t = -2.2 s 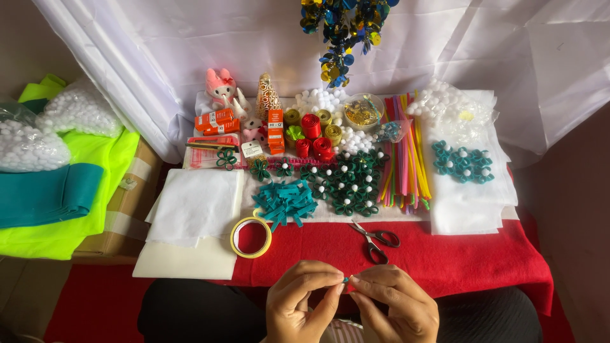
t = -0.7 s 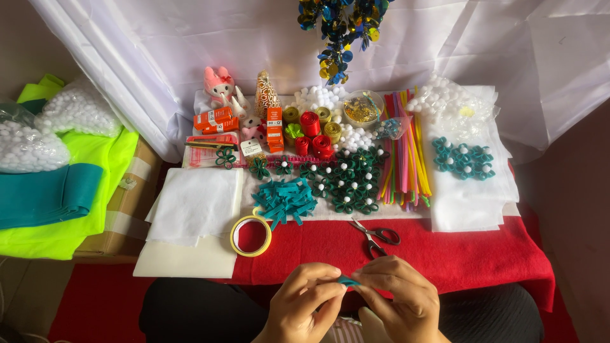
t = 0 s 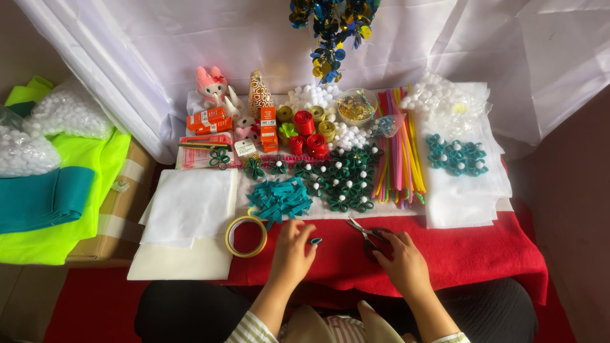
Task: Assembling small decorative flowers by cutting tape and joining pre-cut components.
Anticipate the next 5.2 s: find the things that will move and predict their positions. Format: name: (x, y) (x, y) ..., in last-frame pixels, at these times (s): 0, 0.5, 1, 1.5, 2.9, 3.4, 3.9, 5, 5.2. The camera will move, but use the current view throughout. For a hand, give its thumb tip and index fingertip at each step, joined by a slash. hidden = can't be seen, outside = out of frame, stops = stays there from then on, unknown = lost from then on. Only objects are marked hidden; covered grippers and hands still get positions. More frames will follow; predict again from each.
black-handled scissors: (371, 237) (395, 252) (395, 278) (401, 302) (404, 309) (404, 311) (404, 310) (382, 253) (371, 252)
yellow masking tape roll: (246, 236) (244, 239) (299, 320) (331, 340) (341, 336) (343, 335) (342, 333) (274, 258) (252, 249)
left hand: (312, 245)/(310, 227) (261, 248)/(235, 212) (296, 332)/(301, 254) (326, 323)/(339, 283) (328, 335)/(351, 290) (330, 335)/(352, 293) (328, 336)/(351, 292) (288, 287)/(268, 208) (269, 265)/(251, 205)
right hand: (377, 255)/(384, 234) (404, 267)/(405, 258) (388, 300)/(390, 279) (423, 326)/(420, 318) outside/(425, 320) outside/(423, 322) outside/(423, 322) (378, 282)/(381, 256) (369, 272)/(370, 255)

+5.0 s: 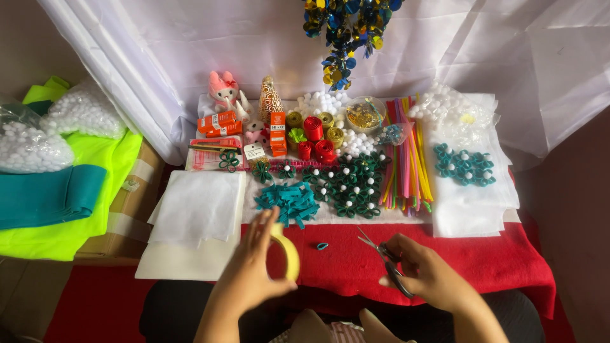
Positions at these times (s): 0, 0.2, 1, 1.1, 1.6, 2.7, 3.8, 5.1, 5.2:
black-handled scissors: (385, 257) (374, 256) (404, 262) (405, 264) (401, 280) (353, 293) (356, 277) (367, 236) (367, 236)
yellow masking tape roll: (279, 259) (256, 251) (250, 252) stops
small masking tape piece: hidden hidden (361, 272) (362, 273) (356, 283) (333, 251) (333, 244) (341, 249) (344, 251)
left hand: (291, 289)/(274, 210) (272, 269)/(256, 208) (330, 311)/(335, 256) (335, 312)/(337, 256) (348, 288)/(350, 285) (325, 257)/(330, 253) (321, 251)/(324, 241) (319, 262)/(342, 253) (323, 264)/(345, 255)
right hand: (380, 286)/(383, 260) (371, 276)/(372, 260) (370, 277)/(377, 262) (371, 278)/(379, 266) (368, 287)/(380, 274) (341, 309)/(351, 302) (341, 297)/(351, 282) (355, 253)/(349, 248) (353, 255)/(350, 253)

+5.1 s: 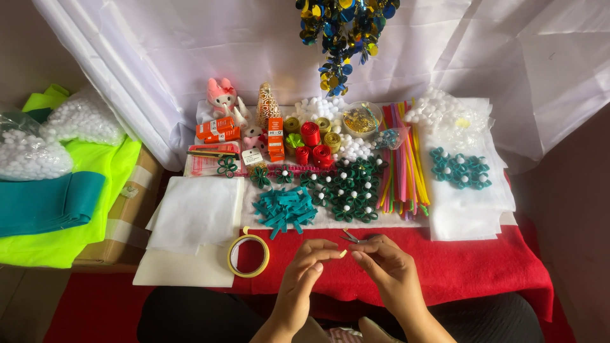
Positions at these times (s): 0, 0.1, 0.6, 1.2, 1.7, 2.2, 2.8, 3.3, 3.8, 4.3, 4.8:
teal ribbon petal: hidden hidden hidden hidden hidden hidden (288, 215) (329, 242) (347, 267) stops
small masking tape piece: (342, 253) (345, 256) (360, 251) (367, 260) (364, 263) (362, 264) (361, 264) hidden hidden hidden hidden
left hand: (320, 267)/(343, 257) (324, 269)/(346, 260) (319, 251)/(321, 235) (303, 221)/(305, 208) (304, 219)/(305, 210) (301, 220)/(303, 212) (289, 214)/(289, 207) (321, 248)/(331, 239) (342, 282)/(343, 277) (339, 279)/(338, 274) (343, 281)/(338, 265)
right hand: (356, 257)/(350, 253) (354, 259)/(351, 257) (363, 259)/(364, 255) (372, 269)/(371, 266) (369, 271)/(368, 269) (368, 272)/(367, 270) (367, 272)/(367, 271) (369, 258)/(370, 231) (356, 268)/(361, 233) (357, 272)/(357, 240) (354, 272)/(357, 240)

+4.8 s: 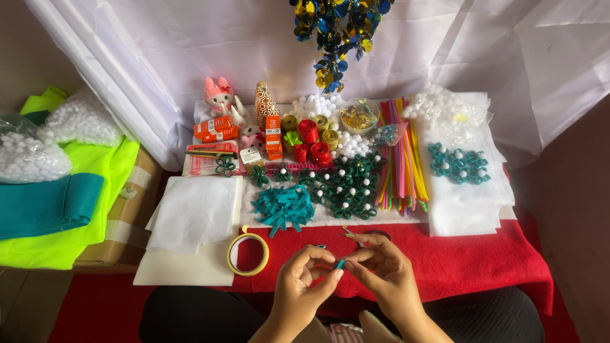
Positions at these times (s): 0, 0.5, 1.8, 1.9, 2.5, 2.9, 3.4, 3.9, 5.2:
teal ribbon petal: (340, 264) (334, 260) (336, 262) (333, 264) (339, 263) (340, 264) (341, 268) (341, 273) (322, 233)
left hand: (340, 277)/(334, 262) (334, 271)/(332, 259) (334, 271)/(333, 263) (335, 273)/(332, 264) (335, 272)/(336, 260) (337, 272)/(338, 265) (339, 276)/(341, 270) (337, 280)/(343, 268) (316, 241)/(318, 236)
right hand: (351, 268)/(354, 236) (356, 272)/(353, 250) (353, 280)/(340, 268) (351, 282)/(340, 268) (344, 281)/(344, 269) (347, 281)/(346, 267) (348, 280)/(347, 266) (345, 280)/(348, 272) (374, 252)/(374, 243)

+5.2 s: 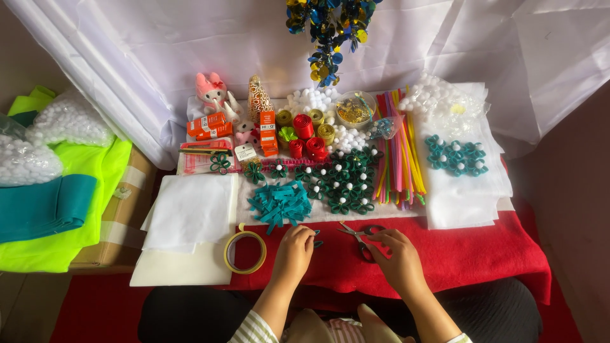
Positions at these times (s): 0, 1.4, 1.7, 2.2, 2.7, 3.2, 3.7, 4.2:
teal ribbon petal: hidden hidden hidden hidden (300, 231) (332, 255) (334, 264) (331, 265)
left hand: (311, 239)/(313, 234) (274, 247)/(273, 237) (258, 241)/(255, 231) (261, 225)/(262, 219) (291, 240)/(290, 232) (332, 279)/(338, 270) (332, 276)/(333, 270) (328, 274)/(325, 268)
right hand: (369, 249)/(369, 240) (347, 222)/(348, 222) (356, 234)/(356, 228) (366, 251)/(364, 241) (342, 257)/(341, 235) (340, 255)/(338, 230) (343, 263)/(344, 229) (340, 268)/(340, 234)

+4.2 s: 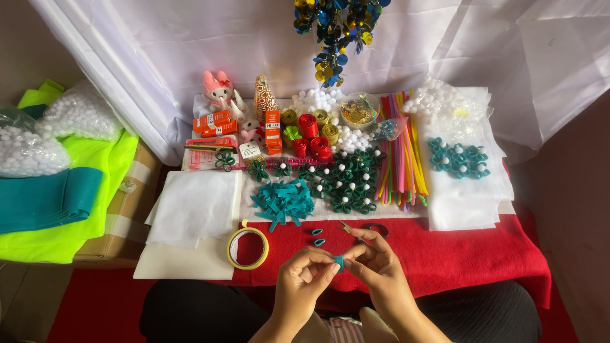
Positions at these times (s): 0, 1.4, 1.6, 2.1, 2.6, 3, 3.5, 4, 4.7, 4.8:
teal ribbon petal: (339, 262) (339, 267) (338, 267) (336, 260) (323, 258) (326, 265) (324, 268) (323, 269) (319, 268) (316, 266)
small masking tape piece: hidden hidden hidden hidden (341, 254) (339, 260) (335, 269) (334, 271) (332, 267) (330, 265)
right hand: (348, 265)/(348, 232) (348, 265)/(346, 234) (345, 268)/(346, 234) (344, 266)/(352, 237) (352, 269)/(347, 252) (349, 282)/(340, 268) (349, 280)/(340, 269) (348, 279)/(339, 270) (349, 278)/(342, 263) (350, 281)/(346, 268)

